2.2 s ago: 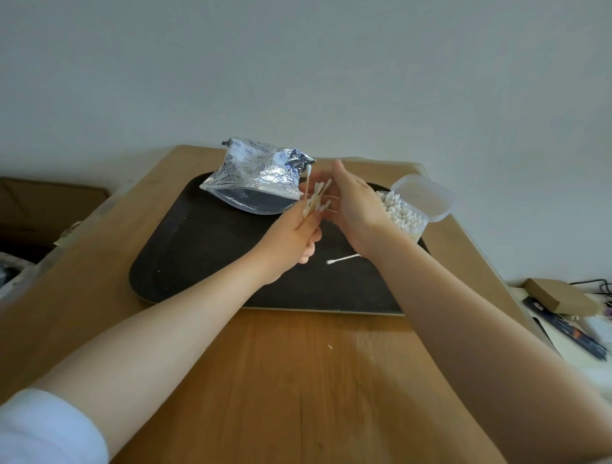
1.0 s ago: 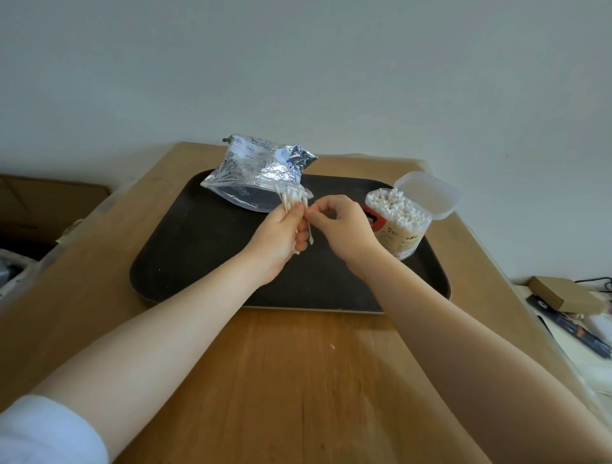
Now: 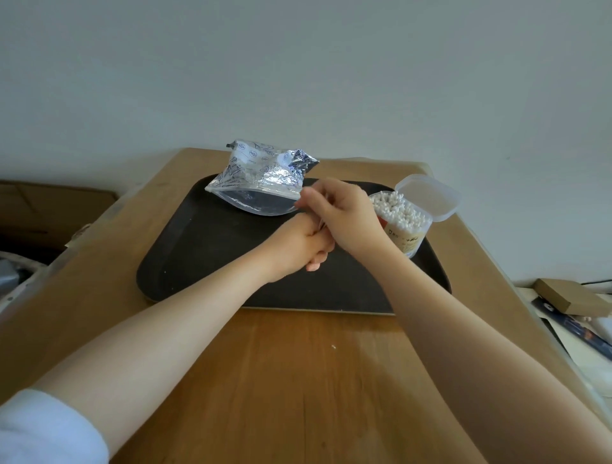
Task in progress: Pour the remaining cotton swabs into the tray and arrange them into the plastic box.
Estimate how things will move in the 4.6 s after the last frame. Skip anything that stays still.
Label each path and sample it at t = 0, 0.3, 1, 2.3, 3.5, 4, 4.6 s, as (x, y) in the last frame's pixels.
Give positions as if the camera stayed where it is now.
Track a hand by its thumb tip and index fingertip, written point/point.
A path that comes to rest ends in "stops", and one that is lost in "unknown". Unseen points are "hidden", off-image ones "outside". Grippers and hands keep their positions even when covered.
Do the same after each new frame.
bunch of cotton swabs: (318, 218) (329, 221) (330, 210) (368, 190) (365, 203) (354, 219) hidden
plastic swab box with hinged lid: (400, 223) (400, 223) (400, 223) (349, 231) (345, 234) (344, 234) (330, 234)
left hand: (335, 230)/(334, 242) (334, 242)/(339, 236) (315, 204)/(322, 204) (337, 271)/(326, 218) (339, 253)/(339, 207) (341, 256)/(332, 218) (337, 251)/(314, 203)
right hand: (304, 188)/(302, 203) (314, 205)/(323, 220) (318, 210)/(324, 206) (373, 189)/(375, 188) (371, 201)/(370, 202) (361, 210)/(360, 209) (312, 214)/(324, 190)

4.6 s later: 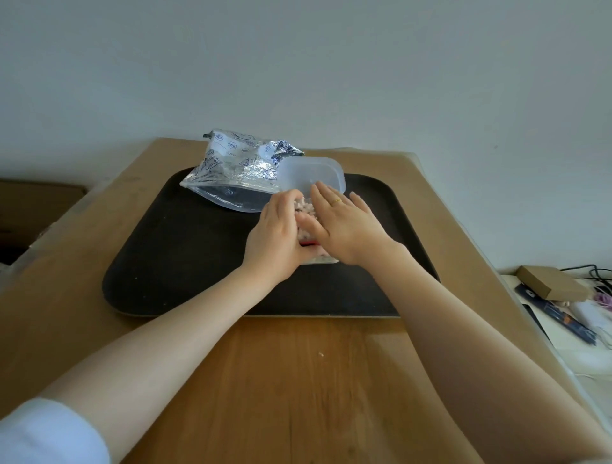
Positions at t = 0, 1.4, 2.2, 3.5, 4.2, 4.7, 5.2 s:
plastic swab box with hinged lid: (316, 234) (326, 242) (322, 244) (315, 249) (317, 246) stops
left hand: (324, 250)/(298, 199) (329, 259)/(308, 191) (329, 259)/(304, 192) (317, 212)/(312, 215) (296, 216)/(311, 215) (324, 234)/(316, 216) (307, 184)/(313, 198)
right hand: (297, 212)/(310, 185) (316, 207)/(320, 218) (334, 189)/(344, 182) (307, 221)/(312, 228) (337, 217)/(325, 213) (318, 236)/(311, 217) (336, 187)/(324, 200)

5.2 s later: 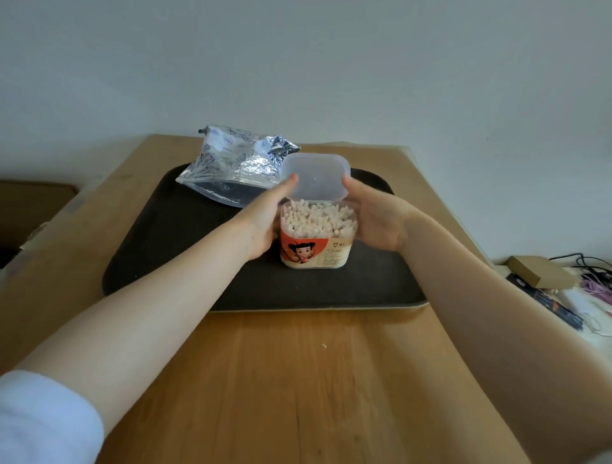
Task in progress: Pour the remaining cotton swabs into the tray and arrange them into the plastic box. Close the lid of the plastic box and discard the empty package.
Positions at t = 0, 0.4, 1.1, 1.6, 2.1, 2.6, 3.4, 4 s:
plastic swab box with hinged lid: (317, 236) (317, 235) (336, 207) (346, 193) (346, 193) (346, 193) (346, 193) hidden
silver foil package: (237, 166) (237, 166) (237, 166) (269, 159) (277, 159) (337, 186) outside outside
left hand: (306, 178)/(311, 192) (296, 232)/(310, 199) (279, 200)/(287, 179) (229, 168)/(248, 150) (231, 147)/(239, 101) (306, 209)/(335, 184) outside outside/(609, 376)
right hand: (335, 181)/(322, 194) (331, 225)/(332, 205) (349, 211)/(344, 194) (314, 211)/(303, 178) (305, 206)/(308, 207) (307, 205)/(365, 128) outside outside

